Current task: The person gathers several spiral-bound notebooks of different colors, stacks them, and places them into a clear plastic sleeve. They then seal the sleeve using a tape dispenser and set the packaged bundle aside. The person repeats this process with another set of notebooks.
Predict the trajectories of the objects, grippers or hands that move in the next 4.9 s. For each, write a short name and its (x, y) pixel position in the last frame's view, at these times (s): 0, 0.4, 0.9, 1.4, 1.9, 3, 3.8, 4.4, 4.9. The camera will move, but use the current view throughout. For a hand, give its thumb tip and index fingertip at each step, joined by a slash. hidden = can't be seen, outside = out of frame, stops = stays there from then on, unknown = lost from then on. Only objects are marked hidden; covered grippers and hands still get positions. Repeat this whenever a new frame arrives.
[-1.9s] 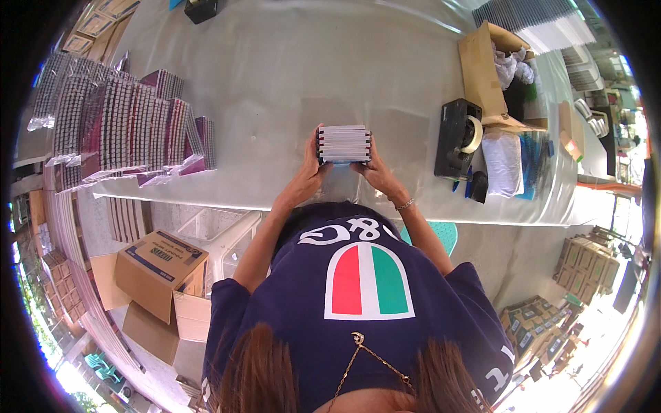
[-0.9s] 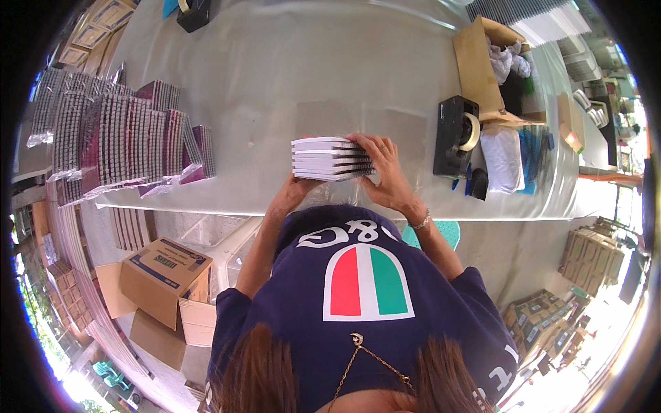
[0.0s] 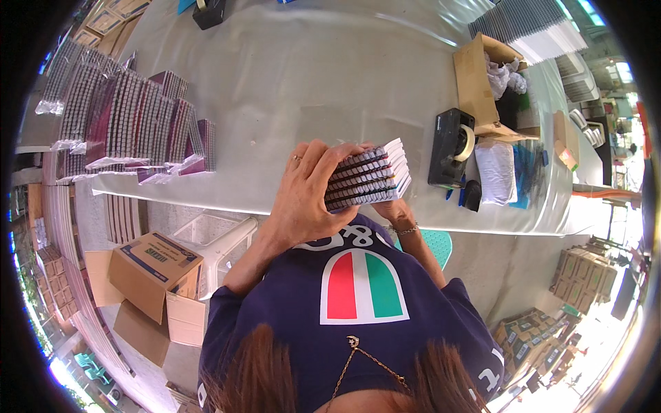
stack of spiral notebooks: (367, 176) (366, 180) (356, 155) stops
clear plastic sheet: (346, 128) (346, 128) (346, 128) (346, 128) (346, 128) (361, 163) stops
left hand: (347, 198)/(357, 150) (353, 201)/(353, 151) (353, 153)/(344, 139) (352, 152)/(342, 142) (335, 152)/(317, 135) (306, 159)/(303, 160) (315, 154)/(307, 145) (325, 138)/(318, 139) (330, 136)/(323, 139)
right hand: (375, 186)/(358, 147) (362, 196)/(359, 160) (370, 164)/(369, 151) (367, 161)/(372, 150) (382, 166)/(399, 154) (412, 183)/(413, 184) (406, 177)/(413, 178) (399, 156)/(400, 158) (392, 152)/(390, 156)

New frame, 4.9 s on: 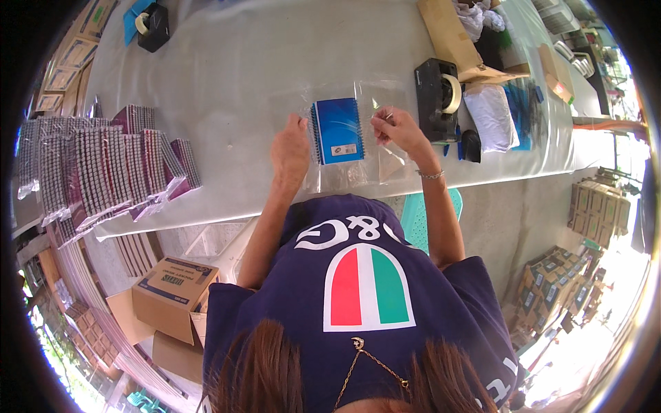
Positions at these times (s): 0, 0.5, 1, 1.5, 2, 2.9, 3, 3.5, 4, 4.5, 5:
left hand: (304, 119)/(299, 124) (326, 119)/(320, 124) (324, 124)/(324, 120) (329, 147)/(330, 112) (346, 155)/(340, 111) (335, 139)/(332, 117) (334, 139)/(332, 120) (331, 139)/(326, 118) (330, 140)/(324, 119) (333, 143)/(328, 119) (332, 144)/(321, 120)
right hand: (374, 119)/(373, 124) (346, 121)/(350, 122) (343, 124)/(348, 125) (347, 120)/(350, 122) (346, 119)/(351, 123) (338, 145)/(336, 110) (337, 146)/(335, 110) (452, 129)/(451, 131) (454, 153)/(449, 154) (359, 132)/(364, 132) (333, 127)/(350, 128)

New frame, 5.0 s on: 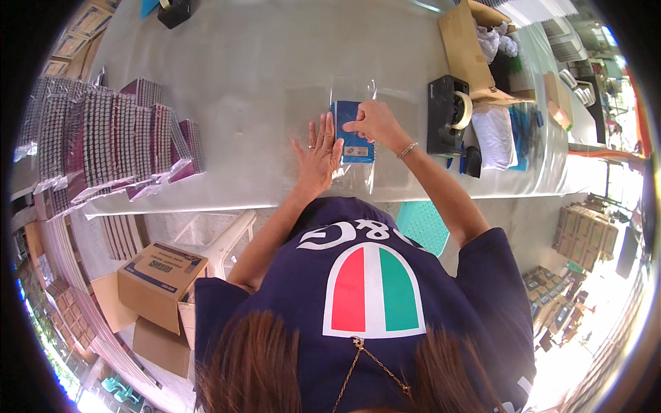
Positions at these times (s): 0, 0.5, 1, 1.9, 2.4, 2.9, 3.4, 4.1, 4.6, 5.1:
left hand: (342, 145)/(333, 120) (352, 125)/(330, 107) (344, 149)/(317, 107) (339, 124)/(335, 109) (333, 124)/(339, 116) (340, 144)/(342, 137) (339, 144)/(341, 141) (334, 147)/(342, 146) (334, 147)/(336, 151) (324, 152)/(354, 124)
right hand: (345, 128)/(361, 131) (364, 128)/(376, 113) (351, 151)/(367, 110) (356, 127)/(354, 114) (352, 141)/(348, 120) (351, 147)/(352, 132) (458, 138)/(452, 141) (445, 163)/(442, 167) (351, 137)/(350, 149) (349, 139)/(350, 155)

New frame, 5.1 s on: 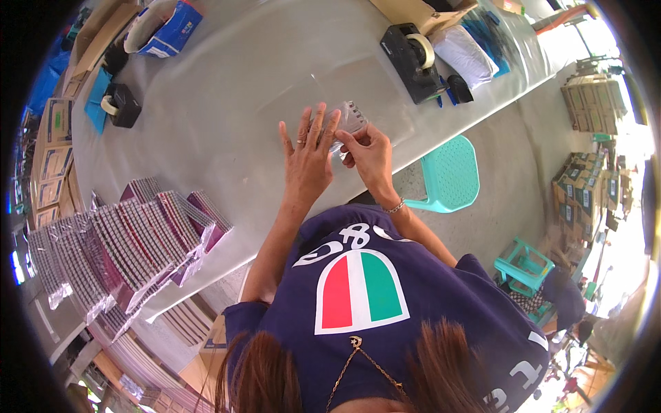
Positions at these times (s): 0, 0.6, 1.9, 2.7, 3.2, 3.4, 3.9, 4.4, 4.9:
left hand: (325, 153)/(336, 115) (358, 133)/(352, 87) (334, 151)/(327, 148) (334, 152)/(298, 141) (330, 143)/(321, 132) (322, 129)/(311, 121) (317, 123)/(314, 116) (335, 149)/(332, 140) (336, 146)/(336, 141)
right hand: (340, 130)/(349, 143) (343, 159)/(340, 170) (367, 121)/(361, 113) (364, 146)/(354, 106) (342, 135)/(335, 122) (334, 124)/(330, 111) (340, 141)/(321, 114) (343, 143)/(337, 130) (435, 75)/(433, 81)

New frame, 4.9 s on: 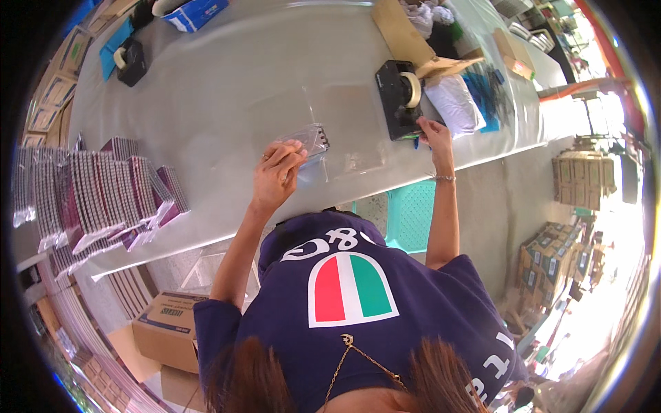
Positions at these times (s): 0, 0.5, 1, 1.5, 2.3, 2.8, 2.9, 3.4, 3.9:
stack of spiral notebooks: (306, 144) (307, 144) (309, 142) (311, 143) (311, 141) (308, 136) (286, 128) hidden (49, 187)
clear plastic sheet: (306, 144) (307, 144) (308, 141) (309, 143) (308, 141) (302, 141) (275, 138) hidden (28, 225)
left hand: (302, 161)/(303, 155) (301, 160)/(305, 157) (300, 163)/(306, 159) (302, 160)/(306, 159) (305, 172)/(311, 132) (303, 161)/(295, 122) (275, 161)/(259, 117) unknown
right hand: (421, 118)/(417, 123) (424, 147)/(422, 151) (323, 152)/(322, 163) (314, 150)/(316, 164) (312, 154)/(322, 166) (334, 150)/(353, 156) (336, 141)/(355, 146) (281, 125)/(301, 125) (279, 151)/(295, 148)

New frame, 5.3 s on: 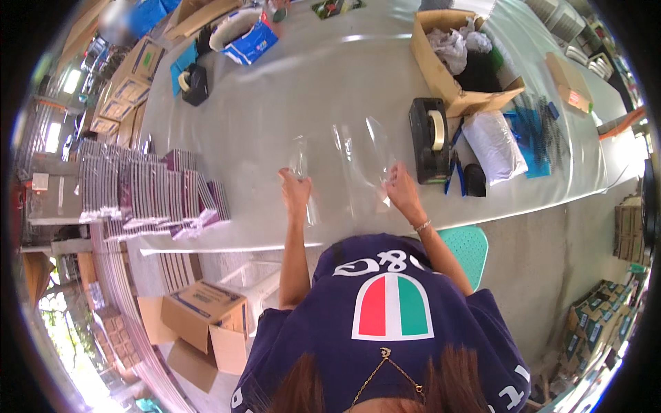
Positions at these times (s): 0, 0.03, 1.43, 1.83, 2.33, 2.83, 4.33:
clear plastic sheet: (343, 170) (341, 171) (519, 117) (521, 120) (531, 121) stops
blue-handled pliers: (455, 172) (455, 172) (455, 172) (455, 172) (455, 172) (446, 181) (506, 152)
left hand: (308, 176)/(289, 169) (308, 177)/(291, 170) (323, 216)/(319, 204) (322, 216)/(317, 206) (400, 172)/(402, 165) (487, 127)/(454, 120) (498, 144)/(460, 124)
right hand: (384, 181)/(392, 172) (382, 181)/(390, 173) (530, 119)/(530, 118) (525, 115)/(536, 111) (516, 155)/(521, 148) (444, 185)/(450, 166) (506, 140)/(509, 142)

